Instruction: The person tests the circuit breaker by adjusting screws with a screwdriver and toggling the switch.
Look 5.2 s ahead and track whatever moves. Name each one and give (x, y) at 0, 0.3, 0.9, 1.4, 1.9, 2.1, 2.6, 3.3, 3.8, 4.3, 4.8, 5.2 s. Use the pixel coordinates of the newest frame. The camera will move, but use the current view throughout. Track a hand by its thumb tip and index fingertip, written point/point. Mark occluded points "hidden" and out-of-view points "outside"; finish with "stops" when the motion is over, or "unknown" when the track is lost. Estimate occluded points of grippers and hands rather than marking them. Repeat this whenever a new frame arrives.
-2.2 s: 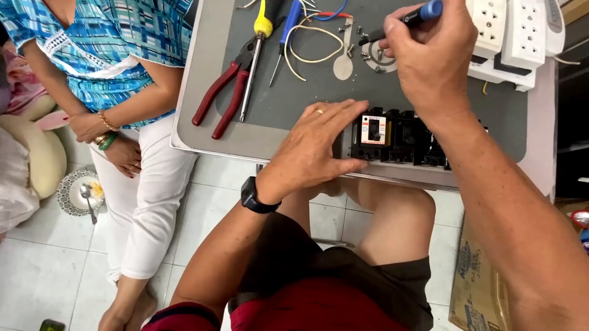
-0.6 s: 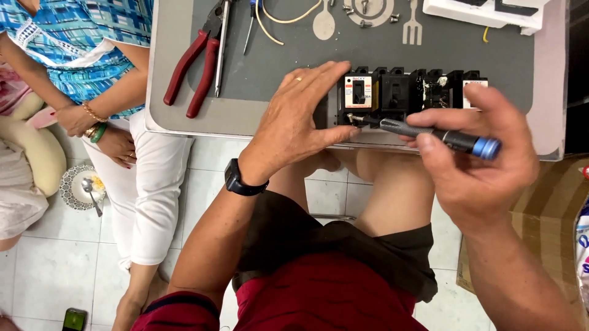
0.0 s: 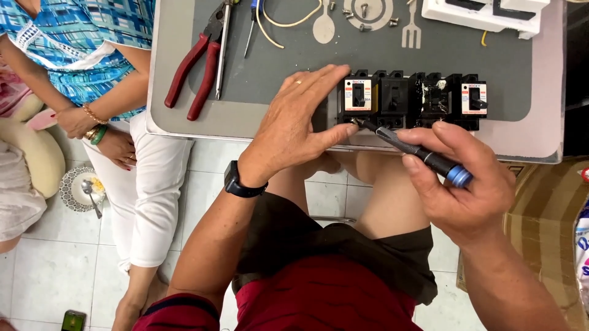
black precision screwdriver with blue cap: (419, 153) (419, 152) (416, 137) (429, 152) (424, 124) (423, 119) (422, 124) (400, 106) (393, 98) (391, 99) (387, 95) hidden
right hand: (406, 153)/(443, 124) (406, 153)/(443, 125) (418, 145)/(442, 117) (423, 154)/(471, 126) (408, 120)/(462, 67) (404, 116)/(447, 62) (411, 115)/(438, 67) (393, 112)/(380, 49) (366, 86)/(393, 91) (375, 95)/(387, 93) (364, 78)/(381, 83) (353, 76)/(360, 78)

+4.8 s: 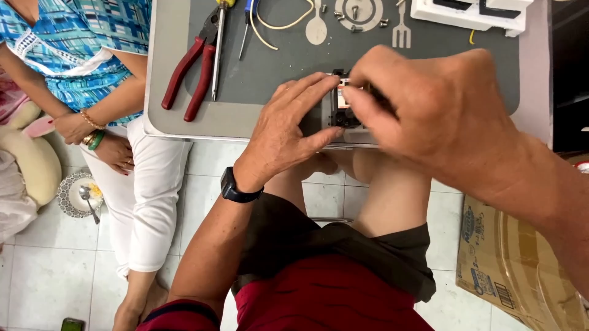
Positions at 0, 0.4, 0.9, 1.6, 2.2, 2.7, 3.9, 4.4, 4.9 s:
right hand: (355, 83)/(371, 87) (344, 81)/(350, 82) (361, 99)/(319, 68) (364, 107)/(311, 77) (355, 99)/(319, 68) (347, 91)/(335, 83) (354, 106)/(317, 90) (353, 92)/(326, 65) (352, 103)/(320, 85)

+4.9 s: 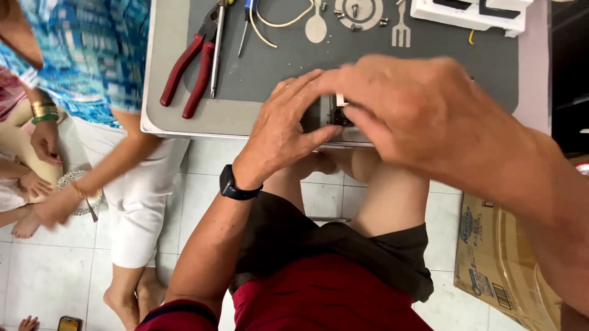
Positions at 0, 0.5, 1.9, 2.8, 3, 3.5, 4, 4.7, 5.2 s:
right hand: (353, 103)/(322, 85) (342, 86)/(343, 79) (351, 82)/(350, 73) (370, 106)/(315, 93) (353, 78)/(346, 77) (363, 102)/(317, 86) (352, 82)/(348, 82) (352, 92)/(330, 80) (352, 95)/(335, 86)

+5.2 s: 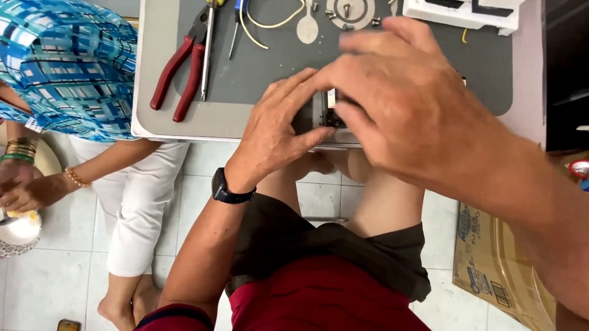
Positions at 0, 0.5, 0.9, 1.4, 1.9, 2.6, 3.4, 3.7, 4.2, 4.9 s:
left hand: (331, 134)/(325, 78) (329, 137)/(330, 76) (328, 136)/(325, 81) (332, 145)/(337, 74) (329, 138)/(335, 73) stops
right hand: (345, 94)/(327, 86) (343, 85)/(338, 78) (356, 106)/(308, 91) (348, 111)/(322, 109) (356, 89)/(352, 84) (350, 101)/(316, 84) (349, 107)/(313, 95) (349, 107)/(309, 95) (339, 86)/(342, 75) (337, 85)/(339, 75)

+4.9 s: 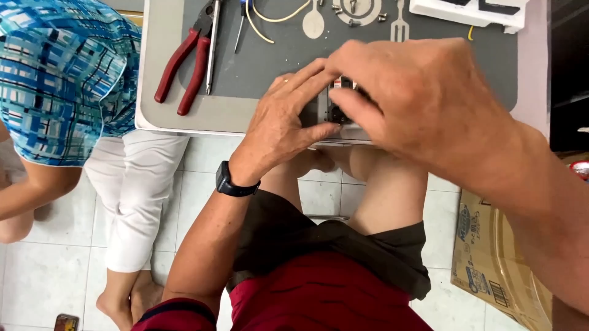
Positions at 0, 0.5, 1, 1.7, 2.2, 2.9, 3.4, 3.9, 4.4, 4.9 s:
right hand: (344, 80)/(346, 69) (367, 99)/(320, 82) (348, 80)/(344, 65) (350, 98)/(314, 81) (343, 76)/(338, 70) (344, 100)/(311, 78) (340, 81)/(342, 67) (353, 96)/(322, 78) (345, 83)/(334, 66) (345, 83)/(354, 72)

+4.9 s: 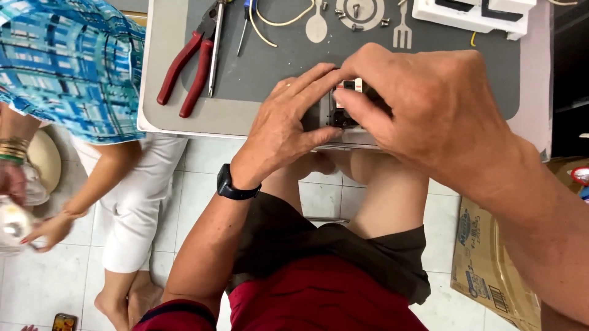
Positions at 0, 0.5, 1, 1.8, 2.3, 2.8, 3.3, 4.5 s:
right hand: (348, 85)/(357, 74) (354, 79)/(353, 71) (361, 96)/(318, 57) (359, 100)/(317, 79) (368, 98)/(339, 81) (343, 82)/(359, 79) (362, 95)/(318, 64) (340, 87)/(319, 69)

